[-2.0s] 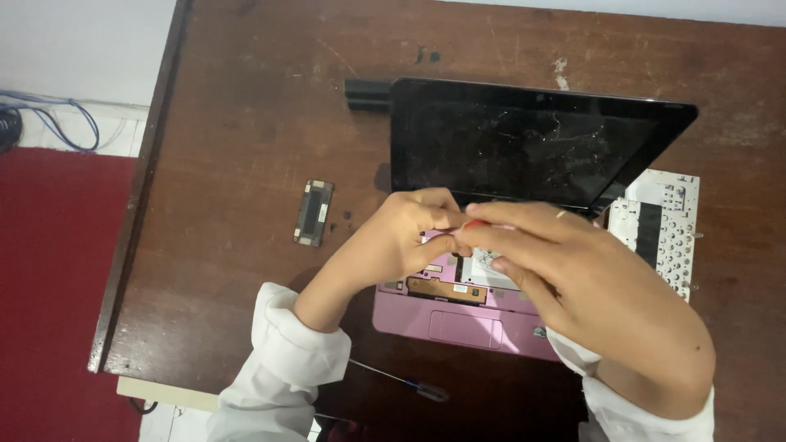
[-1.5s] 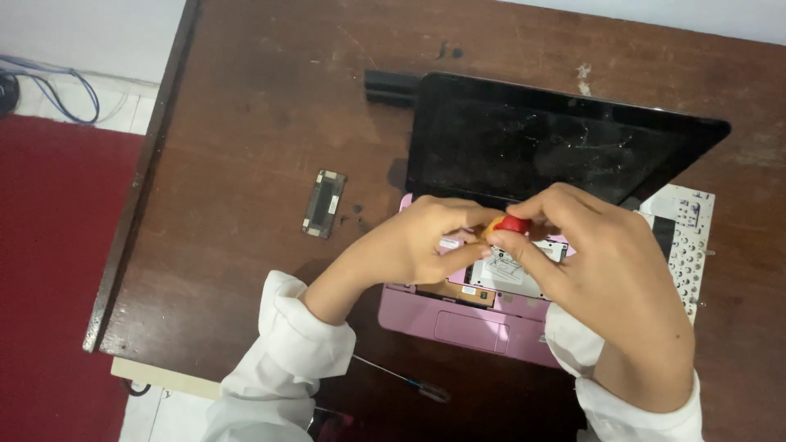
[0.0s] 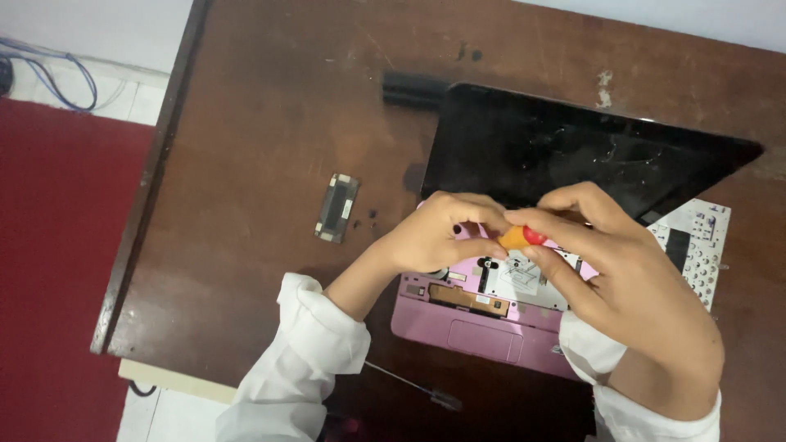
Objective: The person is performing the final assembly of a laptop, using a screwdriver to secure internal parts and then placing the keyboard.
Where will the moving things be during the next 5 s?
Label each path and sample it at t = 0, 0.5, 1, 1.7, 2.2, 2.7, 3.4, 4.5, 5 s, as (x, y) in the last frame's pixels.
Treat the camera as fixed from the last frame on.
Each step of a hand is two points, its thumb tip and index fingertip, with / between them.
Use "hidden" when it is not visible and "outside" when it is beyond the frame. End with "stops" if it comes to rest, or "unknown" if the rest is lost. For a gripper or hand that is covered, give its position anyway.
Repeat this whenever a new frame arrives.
yellow screwdriver with red cap: (515, 237) (508, 237) (508, 237) (510, 243) (509, 247) (519, 244) (528, 253) (514, 248) (517, 250)
left hand: (507, 257)/(512, 241) (495, 248)/(517, 233) (491, 247)/(516, 232) (494, 245)/(520, 234) (493, 239)/(520, 241) (498, 246)/(518, 245) (500, 266)/(515, 248) (494, 256)/(521, 245) (495, 256)/(523, 236)
right hand: (537, 255)/(507, 219) (509, 263)/(494, 204) (533, 254)/(496, 196) (527, 260)/(494, 215) (512, 260)/(508, 227) (509, 221)/(551, 222) (498, 261)/(551, 261) (482, 270)/(526, 225) (512, 257)/(514, 230)

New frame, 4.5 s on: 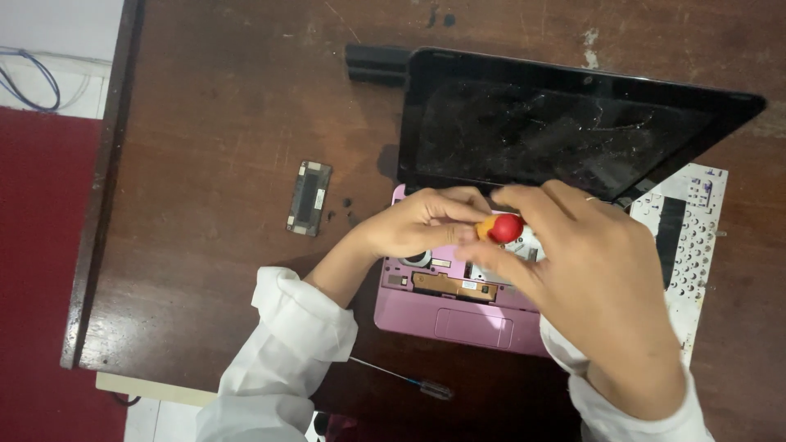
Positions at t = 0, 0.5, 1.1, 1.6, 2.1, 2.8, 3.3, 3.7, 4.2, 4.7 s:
yellow screwdriver with red cap: (493, 228) (495, 230) (497, 242) (484, 245) (505, 264) (533, 289) (526, 313) (549, 337) (515, 269) (544, 283)
left hand: (473, 238)/(502, 224) (475, 238)/(503, 215) (477, 247)/(506, 232) (474, 237)/(498, 240) (459, 234)/(465, 254) (375, 245)/(387, 235) (389, 255)/(394, 230) (384, 254)/(397, 232) stops
right hand: (458, 255)/(503, 203) (489, 240)/(489, 209) (489, 283)/(480, 203) (495, 243)/(482, 247) (444, 240)/(468, 229) (521, 286)/(567, 299) (510, 312)/(519, 290) (546, 361)/(544, 320) (495, 280)/(526, 284) (569, 294)/(524, 266)

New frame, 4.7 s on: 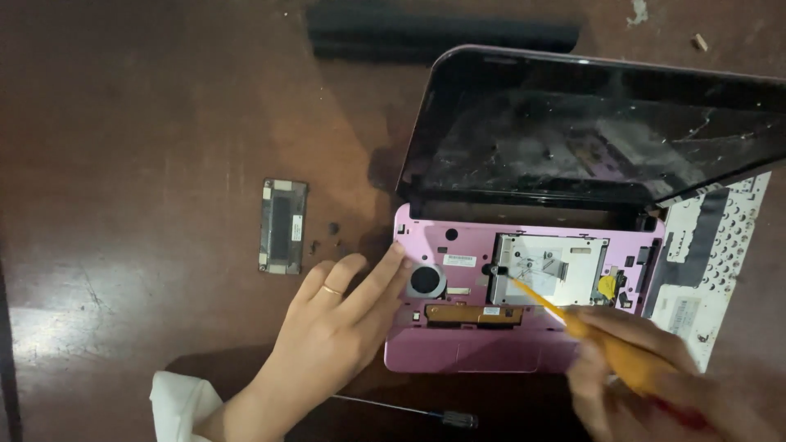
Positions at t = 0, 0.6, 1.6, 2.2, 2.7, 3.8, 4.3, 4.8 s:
yellow screwdriver with red cap: (608, 349) (523, 340) (464, 309) (452, 293) (425, 312) hidden (453, 337) (457, 321)
left hand: (388, 292)/(408, 264) (394, 294)/(404, 263) (375, 293)/(398, 264) (414, 312)/(407, 264) (432, 312)/(445, 277) (440, 316)/(446, 313) (431, 317)/(466, 288) (439, 324)/(459, 297)
right hand: (649, 374)/(575, 317) (507, 349)/(517, 339) (464, 347)/(479, 335) (412, 329)/(535, 321) (402, 387)/(468, 317) (418, 326)/(524, 358) (455, 379)/(492, 366) (407, 375)/(508, 324)

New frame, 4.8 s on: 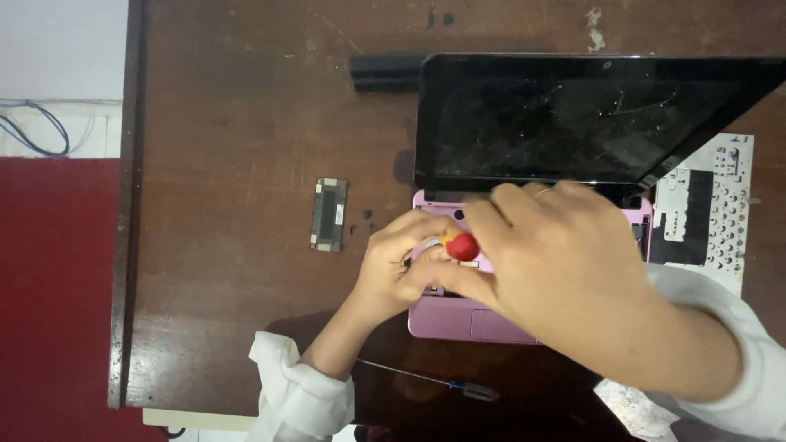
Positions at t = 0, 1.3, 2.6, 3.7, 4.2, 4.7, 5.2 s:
yellow screwdriver with red cap: (456, 242) (468, 272) hidden hidden (447, 242) hidden hidden
left hand: (443, 247)/(461, 237) (458, 260)/(463, 242) (453, 251)/(447, 269) (442, 240)/(464, 227) (451, 246)/(465, 228) (450, 246)/(474, 239) (437, 244)/(458, 244)
right hand: (418, 280)/(488, 231) (517, 290)/(436, 279) (436, 222)/(431, 197) (490, 240)/(472, 257) (401, 292)/(452, 212) (514, 275)/(444, 275) (478, 237)/(455, 238)

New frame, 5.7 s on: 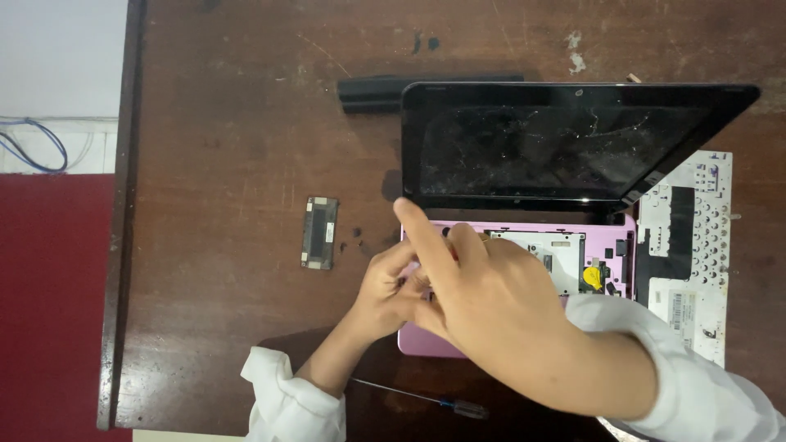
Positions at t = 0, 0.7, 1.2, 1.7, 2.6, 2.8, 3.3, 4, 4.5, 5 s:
yellow screwdriver with red cap: hidden hidden hidden hidden hidden hidden hidden (532, 242) (750, 280) (737, 318)
left hand: (416, 281)/(446, 244) (427, 271)/(451, 261) (433, 284)/(447, 275) (442, 284)/(451, 274) (437, 277)/(429, 294) (434, 274)/(438, 261) (443, 288)/(435, 239) (396, 254)/(416, 236) (429, 258)/(422, 255) (439, 263)/(438, 260)
right hand: (411, 285)/(406, 213) (464, 276)/(425, 281) (366, 302)/(460, 287) (462, 313)/(400, 309) (456, 247)/(432, 253) (458, 279)/(413, 268) (439, 282)/(414, 290) (507, 244)/(552, 216) outside (785, 320)/outside

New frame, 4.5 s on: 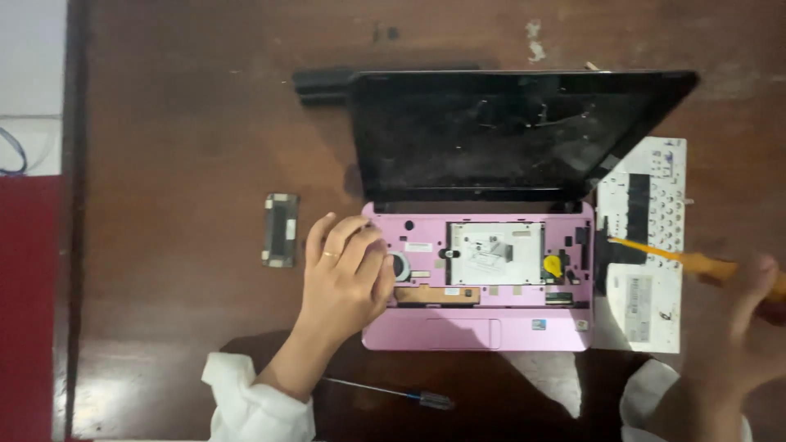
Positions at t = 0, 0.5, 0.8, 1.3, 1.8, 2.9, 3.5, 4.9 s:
yellow screwdriver with red cap: (703, 264) (686, 302) (641, 302) (658, 287) (479, 322) (402, 317) (338, 313) (347, 304)
left hand: (388, 253)/(381, 250) (401, 258)/(400, 255) (395, 247)/(396, 250) (381, 276)/(390, 239) (341, 276)/(369, 252) (348, 280)/(373, 250) (340, 272)/(369, 255) (340, 324)/(374, 297)
right hand: (768, 259)/(736, 292) (727, 303)/(768, 313) (621, 311)/(689, 316) (610, 287)/(673, 270) (459, 341)/(447, 295) (389, 318)/(392, 316) (382, 319)/(335, 315) (406, 335)/(340, 311)

